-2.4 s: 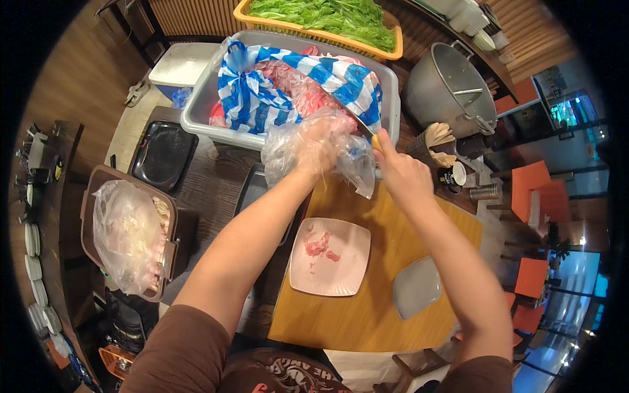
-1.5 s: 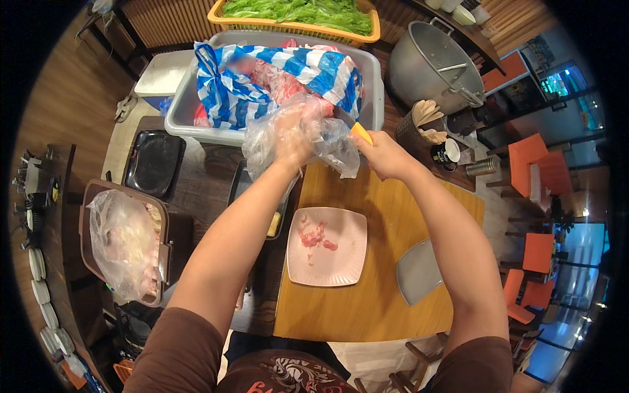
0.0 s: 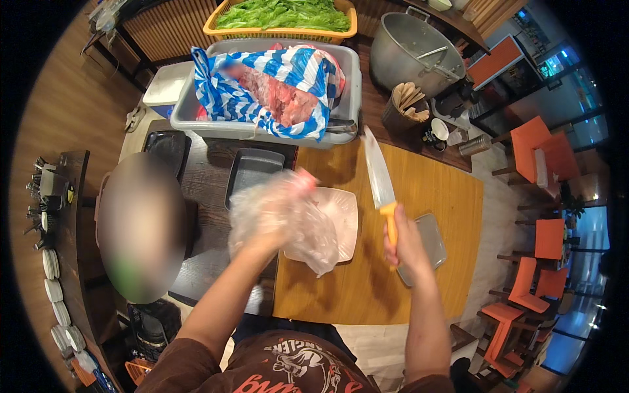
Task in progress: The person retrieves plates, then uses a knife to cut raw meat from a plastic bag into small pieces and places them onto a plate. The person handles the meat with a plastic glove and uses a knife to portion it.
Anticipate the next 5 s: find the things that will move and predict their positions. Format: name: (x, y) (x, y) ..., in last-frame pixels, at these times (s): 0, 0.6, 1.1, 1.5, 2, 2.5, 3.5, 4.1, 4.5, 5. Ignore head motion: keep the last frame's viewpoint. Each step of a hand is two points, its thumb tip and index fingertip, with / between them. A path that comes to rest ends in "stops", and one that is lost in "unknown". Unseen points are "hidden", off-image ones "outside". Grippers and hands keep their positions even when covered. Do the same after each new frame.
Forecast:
yellow-handled knife: (381, 187) (357, 242) (333, 251) (338, 266) (348, 254) (343, 262) (345, 254) (333, 260) (345, 261) (338, 126)
clump of sliced raw meat: (301, 183) (320, 212) (302, 219) (305, 218) (313, 219) (312, 220) (316, 222) (313, 227) (319, 231) (319, 231)
left hand: (298, 204)/(292, 182) (300, 223)/(303, 214) (260, 205)/(259, 200) (311, 222)/(302, 200) (300, 218)/(296, 208) (313, 225)/(304, 212) (307, 224)/(301, 209) (293, 224)/(290, 216) (238, 206)/(235, 193) (290, 109)/(286, 99)
right hand: (398, 205)/(385, 233) (366, 262)/(361, 272) (347, 271)/(346, 281) (347, 274)/(342, 282) (359, 275)/(354, 289) (355, 281)/(349, 291) (357, 268)/(360, 281) (349, 274)/(351, 287) (360, 276)/(364, 287) (366, 150)/(380, 153)

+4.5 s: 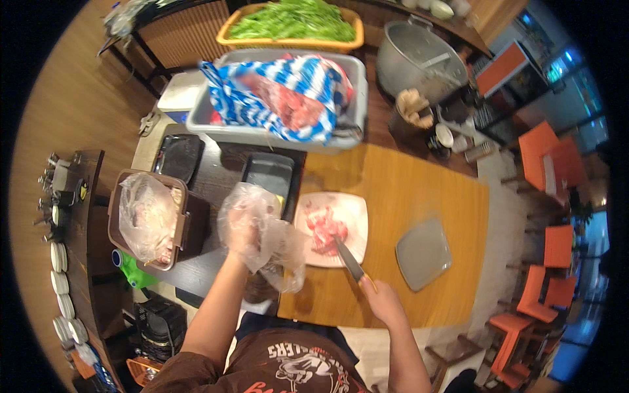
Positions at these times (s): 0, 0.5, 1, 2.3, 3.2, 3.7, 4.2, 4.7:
yellow-handled knife: (351, 263) (343, 129) (325, 98) (341, 106) (316, 104) (313, 103) (310, 102) (318, 101)
left hand: (249, 206)/(246, 195) (299, 116)/(296, 106) (308, 126)/(310, 116) (289, 118)/(294, 112) (295, 117)/(291, 109) (281, 126)/(282, 120) (305, 131)/(301, 126) (308, 130)/(302, 121)
right hand: (365, 277)/(369, 290) (369, 151)/(382, 154) (331, 86)/(340, 86) (357, 112)/(364, 110) (333, 100)/(344, 95) (315, 109)/(323, 106) (316, 87)/(335, 76) (319, 87)/(340, 78)

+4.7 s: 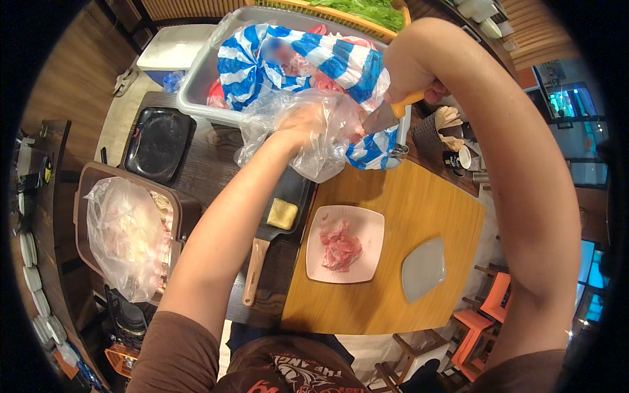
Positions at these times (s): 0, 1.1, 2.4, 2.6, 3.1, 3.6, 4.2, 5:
yellow-handled knife: (384, 116) (383, 161) (391, 175) (396, 180) (398, 164) (407, 211) (370, 275) (376, 278)
clump of sliced raw meat: hidden (343, 120) (345, 112) (335, 108) (337, 105) (311, 197) (346, 231) (316, 234)
left hand: (341, 133)/(330, 116) (355, 120)/(355, 121) (356, 136)/(351, 121) (356, 125)/(349, 113) (357, 126)/(352, 116) (328, 195)/(321, 179) (348, 227)/(339, 211) (319, 211)/(316, 201)
right hand: (394, 100)/(418, 97) (401, 181)/(399, 175) (405, 197)/(411, 194) (406, 202)/(411, 198) (406, 186)/(413, 187) (417, 240)/(413, 233) (379, 299)/(375, 293) (387, 302)/(382, 296)

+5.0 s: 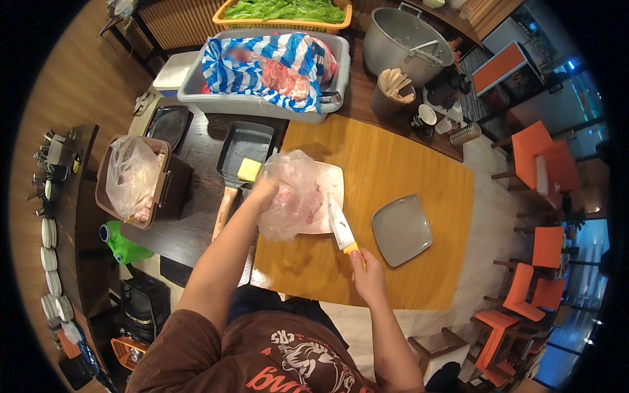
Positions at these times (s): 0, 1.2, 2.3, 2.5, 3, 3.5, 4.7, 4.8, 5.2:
yellow-handled knife: (341, 229) (347, 227) (361, 246) (327, 234) (298, 59) (335, 52) (323, 56) stops
gray square plate: (402, 231) (402, 231) (377, 228) (342, 214) (319, 214) stops
left hand: (285, 171)/(287, 167) (251, 155)/(262, 155) (281, 176)/(287, 175) (237, 146)/(246, 145) (256, 75)/(264, 71) (242, 73)/(245, 67) (289, 51)/(296, 43) (293, 49)/(301, 41) (297, 51)/(305, 43)
right hand: (354, 253)/(354, 252) (359, 249)/(364, 242) (373, 266)/(378, 261) (346, 250)/(352, 245) (321, 73)/(321, 58) (345, 60)/(351, 51) (339, 63)/(346, 58) (341, 65)/(348, 60) (337, 67)/(344, 64)

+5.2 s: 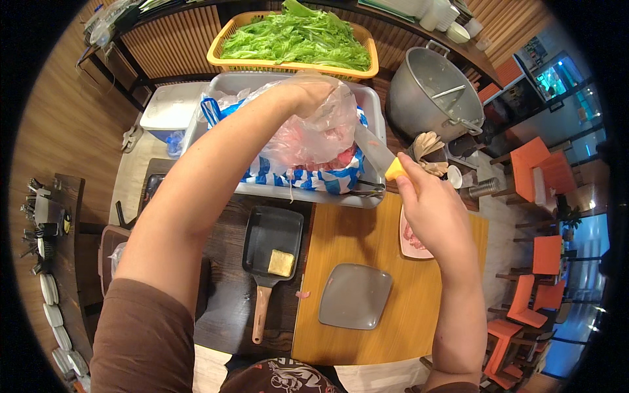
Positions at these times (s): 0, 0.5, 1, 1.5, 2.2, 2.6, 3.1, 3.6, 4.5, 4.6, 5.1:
yellow-handled knife: (379, 154) (379, 162) (333, 146) (321, 127) (347, 130) (342, 121) (357, 121) (376, 118) (340, 106) (306, 120) (270, 115)
blue-and-white striped bag of raw meat: (298, 147) (288, 137) (290, 137) (290, 137) (290, 137) (290, 137) (289, 138) (290, 140) (295, 138) (293, 138) (284, 141)
left hand: (329, 119)/(336, 104) (247, 128)/(256, 119) (288, 168)/(286, 151) (298, 143)/(299, 143) (293, 147)/(286, 136) (291, 141)/(293, 134) (231, 122)/(230, 107) (222, 132)/(218, 120) (224, 116)/(222, 112) (230, 114)/(223, 112) (207, 135)/(205, 128)
right hand: (404, 181)/(404, 164) (401, 189)/(403, 169) (364, 139)/(370, 138) (342, 117)/(352, 111) (374, 113)/(383, 110) (363, 97)/(374, 99) (380, 110)/(379, 109) (402, 109)/(400, 107) (394, 103)/(393, 89) (349, 114)/(350, 101) (292, 100)/(302, 95)

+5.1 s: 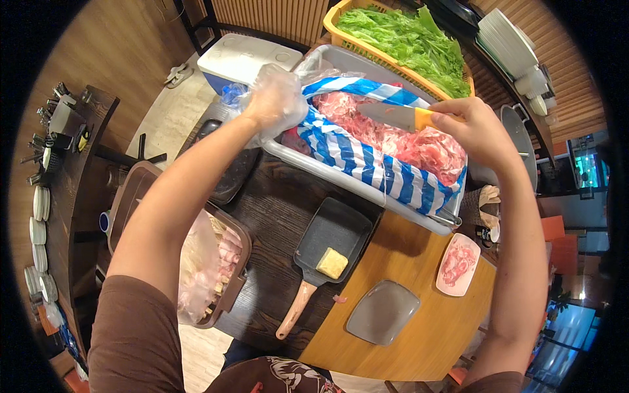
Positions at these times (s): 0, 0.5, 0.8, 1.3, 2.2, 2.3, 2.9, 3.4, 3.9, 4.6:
yellow-handled knife: (401, 117) (387, 111) (357, 85) (348, 79) (357, 91) (349, 86) (345, 69) (363, 91) (379, 114) (357, 109)
blue-and-white striped bag of raw meat: (378, 142) (375, 141) (371, 121) (371, 113) (372, 128) (371, 127) (358, 107) (365, 106) (371, 100) (371, 100)
left hand: (299, 101)/(296, 93) (301, 92)/(293, 91) (298, 96)/(291, 89) (298, 104)/(297, 100) (293, 95)/(289, 95) (291, 99)/(287, 97) (300, 99)/(296, 102) (251, 47)/(259, 43) (73, 305)/(77, 301) (73, 174)/(74, 181)
right hand: (436, 118)/(437, 115) (419, 114)/(419, 108) (379, 73)/(383, 71) (363, 58)/(376, 61) (379, 86)/(383, 85) (366, 83)/(378, 81) (343, 65)/(360, 59) (353, 107)/(372, 111) (385, 115)/(393, 106) (372, 110)/(390, 117)

